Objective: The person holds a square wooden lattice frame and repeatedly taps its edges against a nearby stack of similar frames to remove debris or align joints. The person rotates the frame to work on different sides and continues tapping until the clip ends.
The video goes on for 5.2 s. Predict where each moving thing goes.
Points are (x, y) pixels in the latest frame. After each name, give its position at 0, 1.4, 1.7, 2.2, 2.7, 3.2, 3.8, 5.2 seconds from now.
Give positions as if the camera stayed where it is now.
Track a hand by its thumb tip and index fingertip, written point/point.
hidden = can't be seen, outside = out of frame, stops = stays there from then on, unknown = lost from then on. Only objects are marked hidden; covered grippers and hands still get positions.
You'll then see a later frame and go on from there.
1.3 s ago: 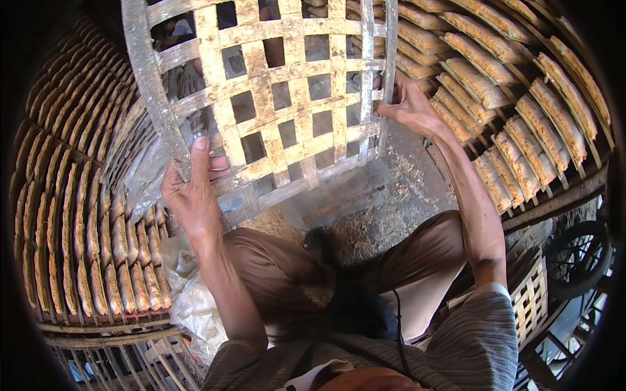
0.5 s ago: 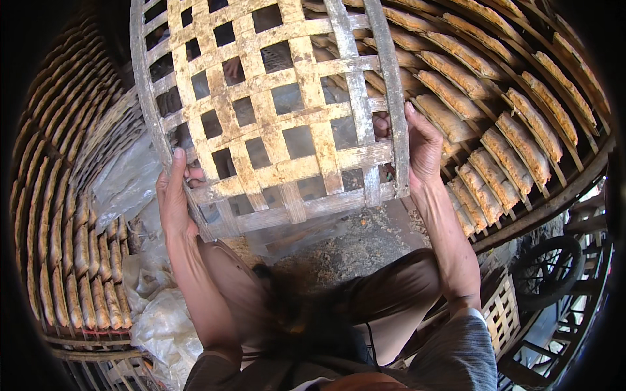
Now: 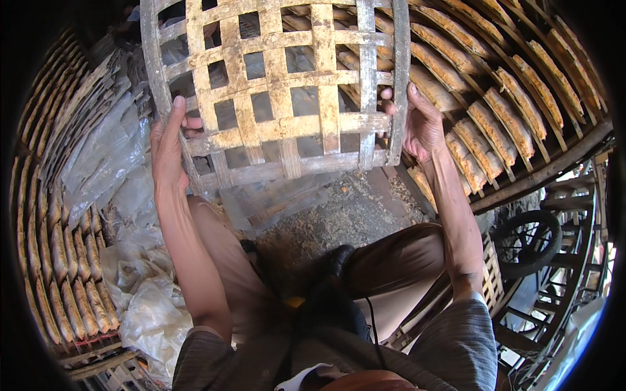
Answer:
woven bamboo lattice frame: (274, 57) (285, 71) (287, 72) (266, 69) (289, 73) (284, 72) (280, 77) (274, 46)
left hand: (182, 97)/(189, 117) (206, 87)/(211, 105) (208, 88)/(213, 112) (181, 92)/(186, 120) (197, 91)/(201, 114) (190, 90)/(195, 116) (194, 89)/(197, 113) (191, 99)/(201, 111)
right hand: (414, 84)/(386, 84) (400, 114)/(399, 98) (410, 107)/(413, 99) (408, 104)/(408, 81) (402, 106)/(406, 86) (403, 129)/(393, 100) (409, 120)/(398, 98) (422, 105)/(411, 114)

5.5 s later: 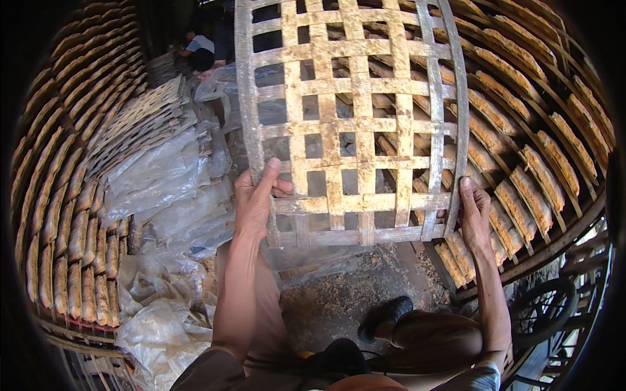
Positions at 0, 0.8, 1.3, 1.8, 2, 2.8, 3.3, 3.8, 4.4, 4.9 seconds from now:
woven bamboo lattice frame: (350, 103) (375, 104) (376, 137) (379, 161) (372, 173) (378, 228) (361, 241) (353, 189) (372, 222) (378, 230)
left hand: (274, 158)/(282, 170) (280, 173)/(284, 182) (268, 182)/(261, 188) (273, 187)/(267, 188) (268, 193)/(264, 191) (310, 228)/(302, 222) (279, 179)/(263, 158) (252, 163)/(270, 169) (294, 187)/(290, 181) (329, 208)/(326, 203)
right hand: (456, 180)/(447, 187) (471, 173)/(464, 166) (483, 166)/(469, 166) (480, 177)/(497, 159) (469, 189)/(470, 178) (463, 205)/(476, 194) (421, 229)/(442, 217) (434, 196)/(429, 199) (464, 185)/(472, 183) (441, 182)/(436, 179)

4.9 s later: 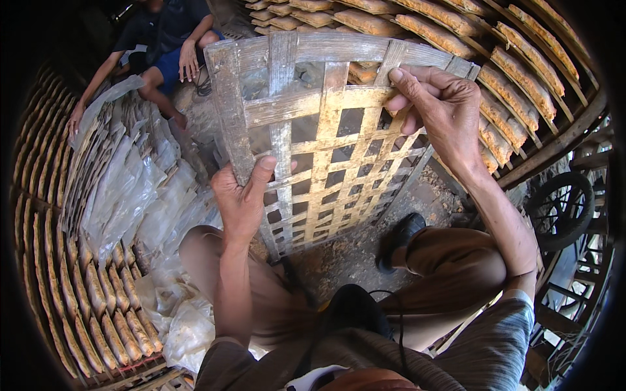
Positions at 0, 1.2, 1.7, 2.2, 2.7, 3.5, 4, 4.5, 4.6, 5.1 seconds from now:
woven bamboo lattice frame: (335, 161) (316, 160) (333, 176) (327, 177) (314, 166) (336, 172) (333, 169) (297, 156) (293, 153) (310, 160)
left hand: (267, 155)/(267, 150) (243, 140)/(252, 136) (287, 149)/(285, 146) (269, 140)/(285, 142) (208, 139)/(232, 140) (263, 141)/(272, 151) (263, 142)/(278, 150) (176, 152)/(193, 143) (167, 154)/(184, 145) (164, 152)/(183, 143)
right hand: (397, 77)/(392, 76) (363, 154)/(343, 118) (335, 152)/(326, 127) (327, 139)/(330, 143) (341, 153)/(342, 139) (293, 154)/(293, 152) (283, 147)/(285, 154) (361, 177)/(368, 178) (388, 147)/(392, 151) (407, 104)/(403, 103)

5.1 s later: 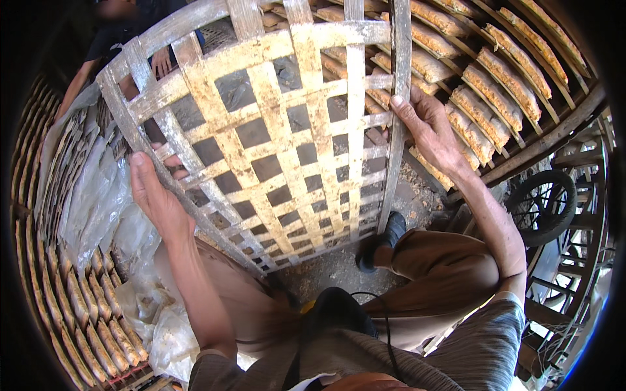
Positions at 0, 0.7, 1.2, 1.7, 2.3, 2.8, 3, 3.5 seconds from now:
woven bamboo lattice frame: (289, 161) (284, 162) (294, 164) (280, 165) (285, 182) (276, 166) (268, 165) (261, 155)
left hand: (135, 155)/(155, 145) (133, 157)/(151, 146) (137, 154)/(155, 143) (140, 152)/(160, 142) (142, 149)/(163, 140) (127, 153)/(145, 142) (121, 158)/(138, 147) (120, 161)/(136, 152)
right hand: (391, 102)/(386, 101) (380, 120)/(384, 92) (387, 138)/(376, 105) (387, 106)/(404, 65) (398, 122)/(393, 113) (400, 117)/(405, 111) (373, 139)/(365, 98) (363, 137)/(369, 133)

